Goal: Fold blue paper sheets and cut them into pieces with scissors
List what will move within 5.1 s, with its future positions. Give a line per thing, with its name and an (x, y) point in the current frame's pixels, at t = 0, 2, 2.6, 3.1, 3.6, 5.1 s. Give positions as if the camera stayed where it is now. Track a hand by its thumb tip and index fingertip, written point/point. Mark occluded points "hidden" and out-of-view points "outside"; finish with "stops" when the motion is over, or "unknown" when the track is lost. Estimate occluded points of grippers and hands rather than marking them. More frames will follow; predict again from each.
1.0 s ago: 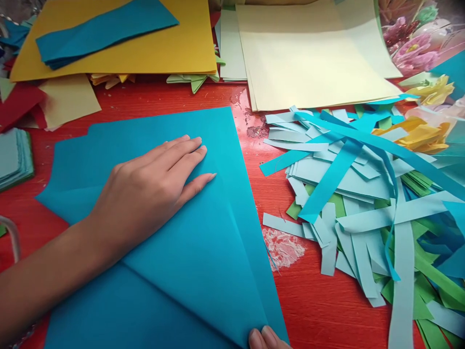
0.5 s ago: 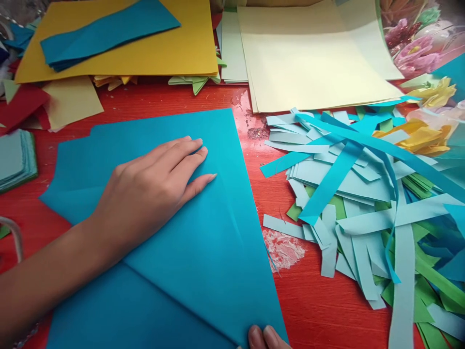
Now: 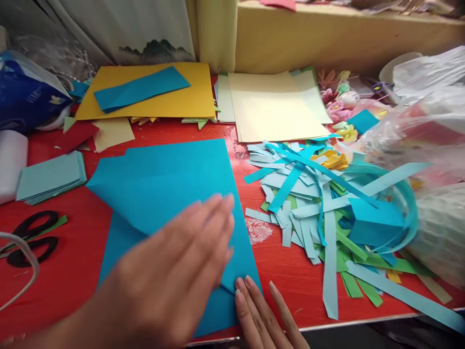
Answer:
folded blue paper sheet: (182, 194) (191, 219) (191, 219) (191, 219) (191, 219) (174, 220)
left hand: (221, 260)/(239, 235) (23, 288)/(56, 242) unknown

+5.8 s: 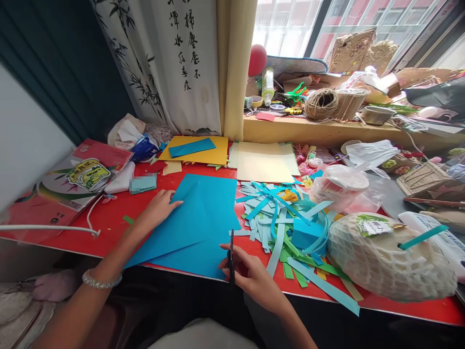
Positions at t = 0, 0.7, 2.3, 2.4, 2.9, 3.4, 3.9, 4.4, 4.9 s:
folded blue paper sheet: (193, 215) (203, 200) (212, 200) (209, 198) (196, 192) (198, 192) (202, 207) (205, 220) (200, 224)
black-handled scissors: (232, 258) (233, 252) hidden (239, 242) (243, 241) (221, 259) (231, 240) (218, 180) (200, 177)
left hand: (184, 200)/(178, 193) (194, 185)/(193, 185) (195, 185)/(201, 187) (194, 185)/(201, 184) (183, 186)/(192, 182) (187, 195)/(194, 177) (191, 197)/(198, 191) (198, 192)/(201, 186) (197, 192)/(200, 186)

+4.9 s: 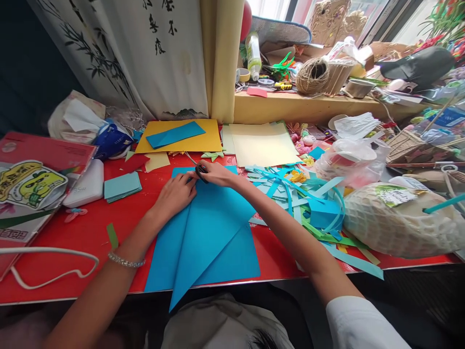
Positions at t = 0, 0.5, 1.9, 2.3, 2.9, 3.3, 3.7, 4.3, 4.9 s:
folded blue paper sheet: (207, 223) (204, 220) (198, 226) (201, 214) (206, 196) (208, 193) (197, 184) (195, 146) (202, 147)
black-handled scissors: (198, 168) (194, 169) (196, 169) (221, 158) (245, 173) (261, 165) (247, 190) (238, 204) (239, 203)
left hand: (196, 187)/(197, 179) (192, 220)/(196, 209) (194, 206)/(187, 204) unknown
right hand: (193, 171)/(200, 173) (187, 174)/(199, 175) (186, 178)/(200, 177) (211, 153)/(209, 159) (237, 181)/(238, 174) (252, 168)/(253, 161) (242, 196)/(235, 197) (232, 213)/(229, 215) (233, 212)/(229, 212)

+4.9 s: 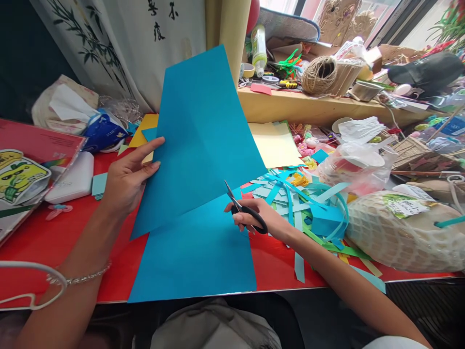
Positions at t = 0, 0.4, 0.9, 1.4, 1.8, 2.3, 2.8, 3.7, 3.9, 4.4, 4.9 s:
folded blue paper sheet: (200, 143) (199, 141) (198, 138) (196, 135) (195, 134) (195, 163) (196, 202) (188, 146) (190, 144) (198, 154) (204, 157)
black-handled scissors: (238, 207) (238, 206) (238, 206) (236, 205) (236, 205) (254, 189) (262, 181) (240, 209) (239, 211) (238, 208) (237, 207)
left hand: (164, 164)/(162, 140) (164, 165)/(160, 139) (163, 165)/(158, 139) (164, 164)/(157, 138) (165, 164)/(157, 137) (173, 170)/(171, 148) (189, 201)/(194, 182) (168, 176)/(167, 151) (169, 177)/(169, 151) (178, 181)/(180, 156) (181, 183)/(184, 162)
right hand: (231, 217)/(226, 216) (230, 218)/(228, 217) (230, 215)/(229, 219) (230, 218)/(228, 217) (231, 218)/(230, 222) (248, 193)/(242, 193) (256, 180)/(249, 184) (232, 220)/(229, 223) (231, 221)/(228, 224) (230, 215)/(231, 224) (229, 215)/(221, 214)

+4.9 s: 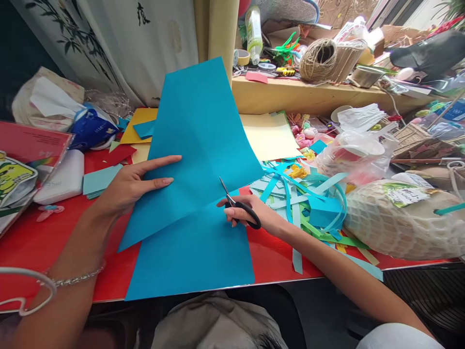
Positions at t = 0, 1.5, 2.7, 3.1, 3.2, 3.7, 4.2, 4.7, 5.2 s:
folded blue paper sheet: (196, 151) (195, 151) (200, 160) (198, 172) (198, 174) (198, 173) (200, 178) (201, 177) (199, 183)
left hand: (173, 178)/(176, 157) (172, 178)/(176, 157) (177, 183)/(183, 163) (183, 186)/(189, 166) (185, 186)/(191, 167) (187, 186)/(192, 167) (187, 190)/(195, 170) stops
right hand: (223, 210)/(217, 209) (222, 210)/(224, 215) (223, 210)/(229, 217) (222, 208)/(233, 219) (222, 208)/(232, 218) (223, 208)/(232, 217) stops

